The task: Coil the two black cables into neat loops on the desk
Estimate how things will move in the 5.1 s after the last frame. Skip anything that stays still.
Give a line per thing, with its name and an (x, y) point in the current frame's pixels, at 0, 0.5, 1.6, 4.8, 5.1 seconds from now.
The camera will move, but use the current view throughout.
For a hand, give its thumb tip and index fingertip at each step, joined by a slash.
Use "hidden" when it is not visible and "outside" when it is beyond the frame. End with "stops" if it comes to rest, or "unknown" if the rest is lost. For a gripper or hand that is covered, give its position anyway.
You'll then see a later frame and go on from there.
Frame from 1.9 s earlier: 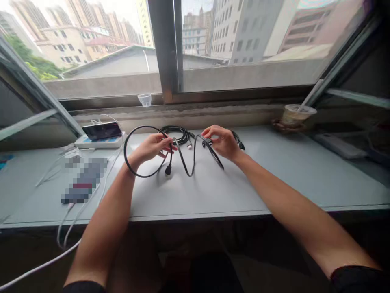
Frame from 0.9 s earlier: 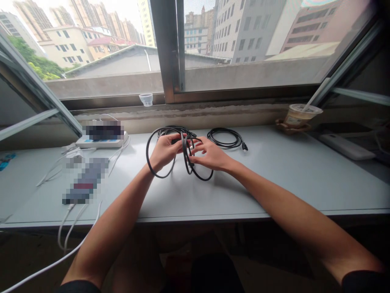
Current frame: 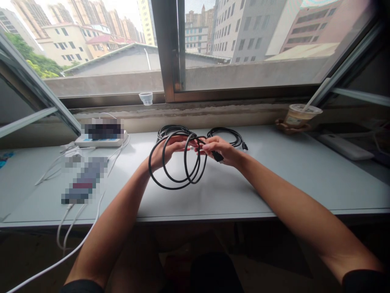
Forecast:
black cable: (179, 160) (188, 137) (202, 151) (226, 136) (234, 134)
left hand: (188, 145)/(195, 145) (162, 132)/(168, 139) (186, 145)/(175, 154) (164, 135)/(162, 130) (167, 128)/(169, 126)
right hand: (202, 149)/(206, 154) (215, 128)/(221, 135) (204, 133)/(201, 132) (227, 122)/(227, 116) (216, 118)/(212, 113)

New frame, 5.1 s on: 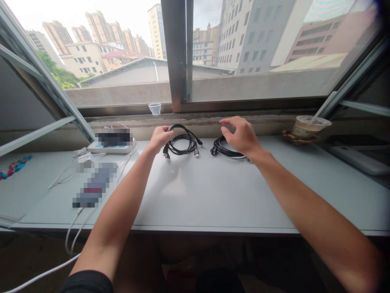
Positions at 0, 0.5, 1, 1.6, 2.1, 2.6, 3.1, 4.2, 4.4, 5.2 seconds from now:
black cable: (181, 138) (198, 154) (196, 161) (196, 162) (190, 159) (186, 152) (183, 152) (185, 152) (185, 152) (186, 159)
left hand: (174, 136)/(177, 134) (190, 141)/(201, 138) (194, 146)/(197, 142) (194, 149)/(195, 148) (181, 138)/(178, 140) (161, 128)/(163, 129) (145, 125)/(145, 120) (161, 130)/(159, 129) (162, 130)/(159, 129) (175, 135)/(171, 135)
right hand: (223, 129)/(219, 123) (205, 137)/(200, 136) (210, 142)/(208, 139) (201, 150)/(200, 147) (211, 146)/(201, 140) (218, 141)/(219, 146) (225, 144)/(221, 146) (220, 138)/(227, 137) (219, 140)/(226, 140) (207, 153)/(210, 153)

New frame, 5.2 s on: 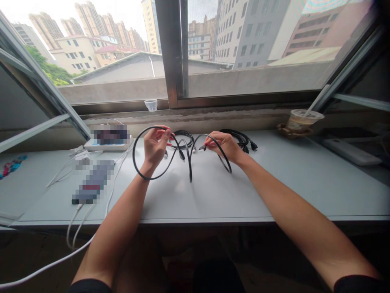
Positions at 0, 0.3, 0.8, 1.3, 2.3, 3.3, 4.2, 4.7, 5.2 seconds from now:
black cable: (183, 155) (191, 161) (186, 159) (189, 157) (193, 144) (197, 161) (188, 157) stops
left hand: (171, 131)/(167, 131) (192, 140)/(187, 142) (192, 146)/(191, 140) (191, 147)/(192, 136) (176, 140)/(181, 140) (192, 143)/(196, 143) (185, 139)/(187, 138) (186, 138)/(188, 138) (188, 137)/(188, 134)
right hand: (203, 148)/(206, 148) (197, 152)/(198, 156) (191, 159)/(193, 160) (198, 151)/(201, 157) (213, 148)/(206, 126) (199, 141)/(200, 144) (197, 144)/(197, 143) (198, 140)/(199, 141) (195, 146)/(200, 143)

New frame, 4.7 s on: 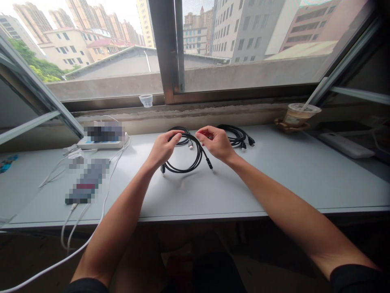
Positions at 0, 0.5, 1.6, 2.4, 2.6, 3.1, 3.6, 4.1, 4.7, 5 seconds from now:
black cable: (183, 154) (181, 153) (187, 149) (227, 135) (230, 134) (228, 134) (228, 137) (234, 138) stops
black cable: (180, 136) (180, 136) (180, 136) (180, 136) (180, 136) (180, 136) (180, 136) (182, 137) (186, 143) (194, 148)
left hand: (182, 135)/(184, 134) (184, 133)/(185, 130) (178, 133)/(182, 134) (182, 143)/(186, 144) (181, 143)/(185, 144) (180, 144)/(184, 145) (173, 140)/(175, 140) (170, 142)/(169, 137) (183, 144)/(187, 129) (186, 147)/(193, 136)

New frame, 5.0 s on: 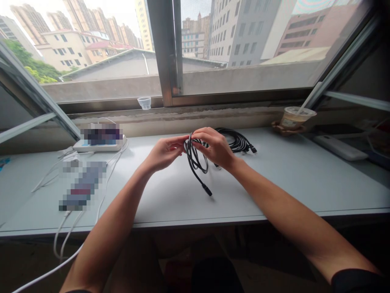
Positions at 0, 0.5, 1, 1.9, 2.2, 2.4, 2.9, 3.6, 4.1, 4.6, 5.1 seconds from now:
black cable: (196, 155) (194, 159) (187, 155) (183, 158) (183, 159) (182, 155) (183, 159) (180, 152) (175, 147) (181, 155) (182, 154)
left hand: (185, 150)/(192, 139) (187, 145)/(191, 142) (169, 129)/(173, 131) (181, 140)/(182, 135) (180, 138)/(182, 134) (173, 134)/(175, 131) (182, 147)/(183, 138) (180, 142)/(174, 134) (170, 133)/(169, 131) (178, 138)/(181, 133) (169, 130)/(177, 131)
right hand: (193, 144)/(190, 142) (197, 143)/(189, 138) (204, 138)/(196, 132) (193, 148)/(188, 142) (195, 145)/(191, 142) (197, 141)/(199, 139) (195, 142)/(200, 137) (194, 144)/(198, 143) (196, 137)/(198, 138) (193, 140)/(196, 132) (196, 138)/(197, 139)

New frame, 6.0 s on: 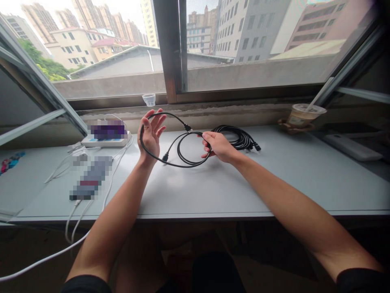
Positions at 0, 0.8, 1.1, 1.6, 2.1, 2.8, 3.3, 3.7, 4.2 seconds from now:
black cable: (182, 145) (184, 155) (191, 143) (187, 144) (187, 141) (188, 140) (191, 145) (195, 149) (188, 146)
left hand: (142, 117)/(153, 111) (179, 135)/(182, 130) (146, 126)/(150, 123) (191, 134)/(189, 139) (185, 129)/(179, 134) (174, 124)/(170, 130) (178, 132)/(179, 129) (182, 143)/(182, 134) (159, 128)/(158, 119)
right hand: (199, 133)/(201, 138) (197, 139)/(192, 133) (199, 136)/(199, 125) (193, 140)/(186, 132) (189, 148)/(186, 129) (199, 135)/(197, 128) (201, 131)/(201, 131) (202, 132)/(203, 132) (206, 135)/(202, 130)

